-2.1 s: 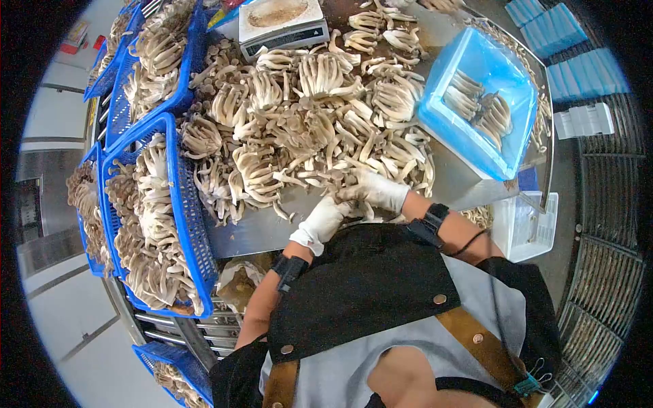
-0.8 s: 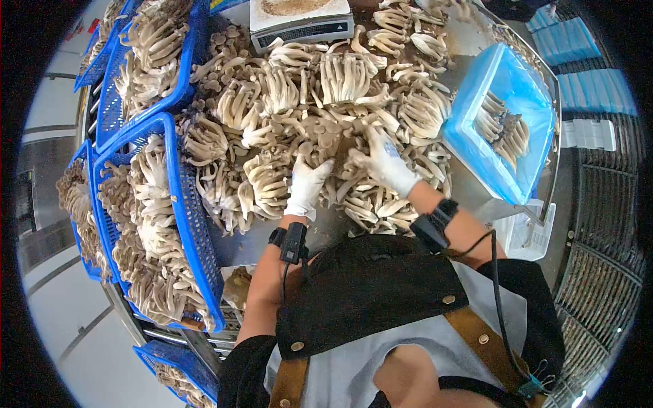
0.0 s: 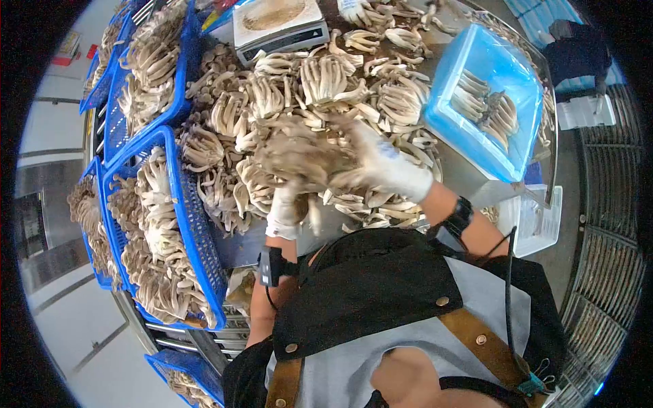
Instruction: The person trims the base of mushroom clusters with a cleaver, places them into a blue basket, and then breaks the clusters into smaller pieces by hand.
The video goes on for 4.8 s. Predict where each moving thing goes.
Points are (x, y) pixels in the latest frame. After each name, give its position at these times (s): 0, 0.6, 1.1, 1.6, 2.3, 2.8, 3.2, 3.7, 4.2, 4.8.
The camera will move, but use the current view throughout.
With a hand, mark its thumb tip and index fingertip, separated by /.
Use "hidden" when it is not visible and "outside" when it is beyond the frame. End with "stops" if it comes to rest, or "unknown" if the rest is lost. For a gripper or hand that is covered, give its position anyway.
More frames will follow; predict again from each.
large brown-capped mushroom cluster: (296, 157) (280, 176) (323, 182) (347, 178) (376, 156) (362, 174) (329, 175) (338, 193) hidden hidden
small mushroom cluster: hidden hidden hidden hidden hidden hidden hidden (337, 161) (345, 148) (325, 179)
left hand: (299, 183)/(307, 166) (264, 186)/(288, 164) (326, 185)/(337, 169) (354, 188)/(358, 174) (377, 184)/(372, 169) (368, 189)/(361, 169) (350, 185)/(346, 173) (330, 196)/(328, 192) (341, 168)/(332, 140) (333, 190)/(328, 172)
right hand: (333, 177)/(331, 119) (359, 126)/(355, 113) (356, 176)/(343, 159) (376, 170)/(377, 147) (377, 183)/(379, 154) (374, 193)/(367, 164) (364, 181)/(357, 162) (381, 160)/(378, 149) (351, 166)/(363, 143) (347, 192)/(351, 167)

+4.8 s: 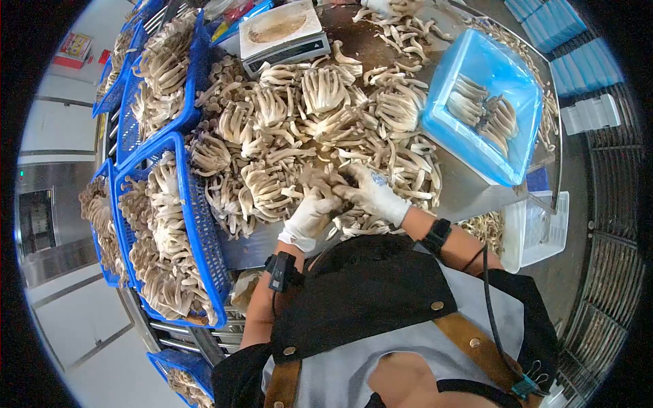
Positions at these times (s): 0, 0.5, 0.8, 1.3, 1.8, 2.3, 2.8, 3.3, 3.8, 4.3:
small mushroom cluster: (322, 183) (329, 177) (338, 175) (336, 170) hidden hidden hidden hidden hidden hidden
grey-capped mushroom cluster: hidden hidden (359, 137) (359, 137) (358, 141) (366, 135) (352, 196) (330, 178) (339, 181) (333, 173)
left hand: (329, 193)/(325, 177) (350, 193)/(354, 186) (357, 184)/(362, 179) (356, 182)/(360, 167) (366, 160)/(364, 145) (364, 151)/(356, 143) (344, 207)/(348, 179) (344, 198)/(344, 175) (357, 201)/(359, 177) (338, 173)/(338, 155)
right hand: (342, 195)/(347, 171) (357, 171)/(357, 163) (368, 168)/(367, 152) (369, 174)/(361, 155) (358, 145)/(356, 131) (368, 142)/(365, 127) (389, 176)/(390, 149) (373, 175)/(371, 165) (362, 188)/(355, 173) (367, 167)/(364, 163)

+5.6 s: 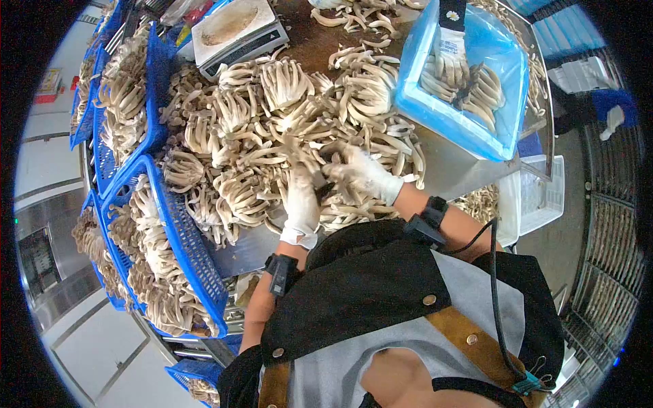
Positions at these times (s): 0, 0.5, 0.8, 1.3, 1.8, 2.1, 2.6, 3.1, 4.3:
fan-shaped mushroom cluster: (304, 115) (304, 115) (302, 120) (312, 132) (283, 174) (288, 173) (302, 182) (315, 175) (312, 184)
left hand: (313, 169)/(316, 161) (303, 165)/(296, 156) (307, 142)/(286, 113) (312, 156)/(299, 134) (276, 189)/(284, 173) (281, 190)/(291, 175) (290, 201)/(300, 179) (332, 190)/(323, 178) (333, 200)/(329, 185)
right hand: (322, 172)/(319, 156) (328, 176)/(327, 154) (332, 164)/(335, 140) (317, 149)/(321, 118) (335, 166)/(342, 123) (320, 179)/(315, 159) (319, 186)/(306, 172) (329, 175)/(329, 151) (324, 198)/(329, 170)

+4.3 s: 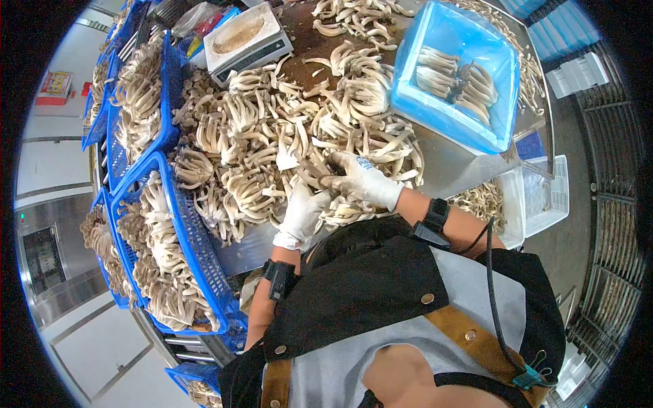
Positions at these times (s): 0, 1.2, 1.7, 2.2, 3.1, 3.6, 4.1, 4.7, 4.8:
small pale mushroom bunch: hidden (337, 161) (314, 156) (301, 182) (282, 159) hidden hidden hidden hidden
thick-stemmed mushroom cluster: hidden hidden hidden hidden hidden (273, 157) (273, 157) (263, 143) (264, 140)
left hand: (333, 189)/(329, 175) (328, 172)/(315, 156) (312, 170)/(314, 162) (330, 187)/(331, 182) (287, 158)/(298, 156) (299, 153)/(302, 146) (229, 179)/(212, 173) (235, 149)/(239, 144) (245, 156)/(245, 143)
right hand: (324, 186)/(329, 162) (345, 164)/(347, 140) (329, 159)/(333, 148) (327, 180)/(324, 166) (313, 152)/(315, 143) (306, 140)/(313, 113) (277, 143)/(283, 119) (265, 148)/(262, 130) (260, 142)/(264, 125)

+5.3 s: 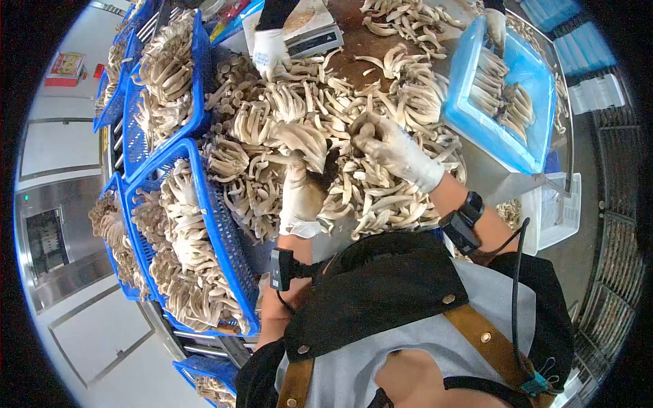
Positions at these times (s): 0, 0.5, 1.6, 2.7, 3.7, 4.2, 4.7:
thick-stemmed mushroom cluster: (302, 144) (335, 154) (337, 168) hidden hidden hidden hidden
long-stemmed beige mushroom cluster: (252, 122) (252, 122) (252, 122) (253, 121) (365, 143) (380, 161) (368, 168)
left hand: (291, 153)/(311, 136) (352, 170)/(346, 152) (357, 165)/(360, 163) (269, 138)/(235, 113) (374, 171)/(351, 143) (392, 188)/(371, 161) (392, 194)/(375, 163)
right hand: (352, 146)/(347, 130) (369, 167)/(361, 144) (375, 165)/(372, 140) (380, 145)/(371, 121) (379, 162)/(377, 132) (405, 158)/(393, 143) (390, 183)/(383, 153)

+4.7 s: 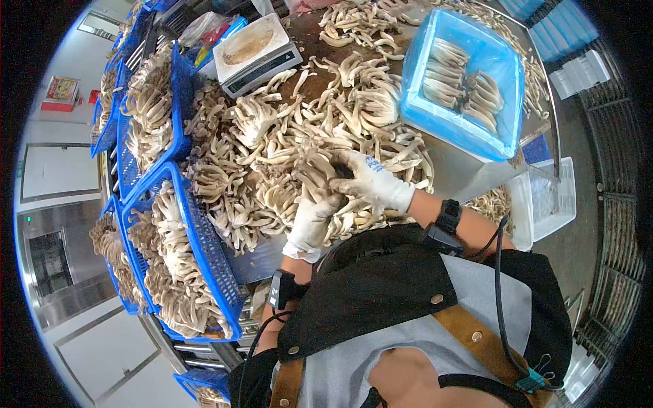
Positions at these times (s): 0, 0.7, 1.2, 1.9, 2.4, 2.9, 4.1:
long-stemmed beige mushroom cluster: (316, 173) (303, 172) (311, 173) (303, 182) (301, 178) (310, 178) (317, 194)
left hand: (338, 195)/(323, 168) (329, 184)/(308, 158) (333, 190)/(311, 166) (318, 190)/(315, 175) (328, 191)/(315, 166) (329, 189)/(327, 172) (331, 200)/(332, 191)
right hand: (331, 185)/(325, 158) (339, 180)/(324, 160) (334, 175)/(328, 169) (333, 177)/(338, 140) (341, 177)/(339, 162) (340, 170)/(338, 149) (329, 185)/(327, 178)

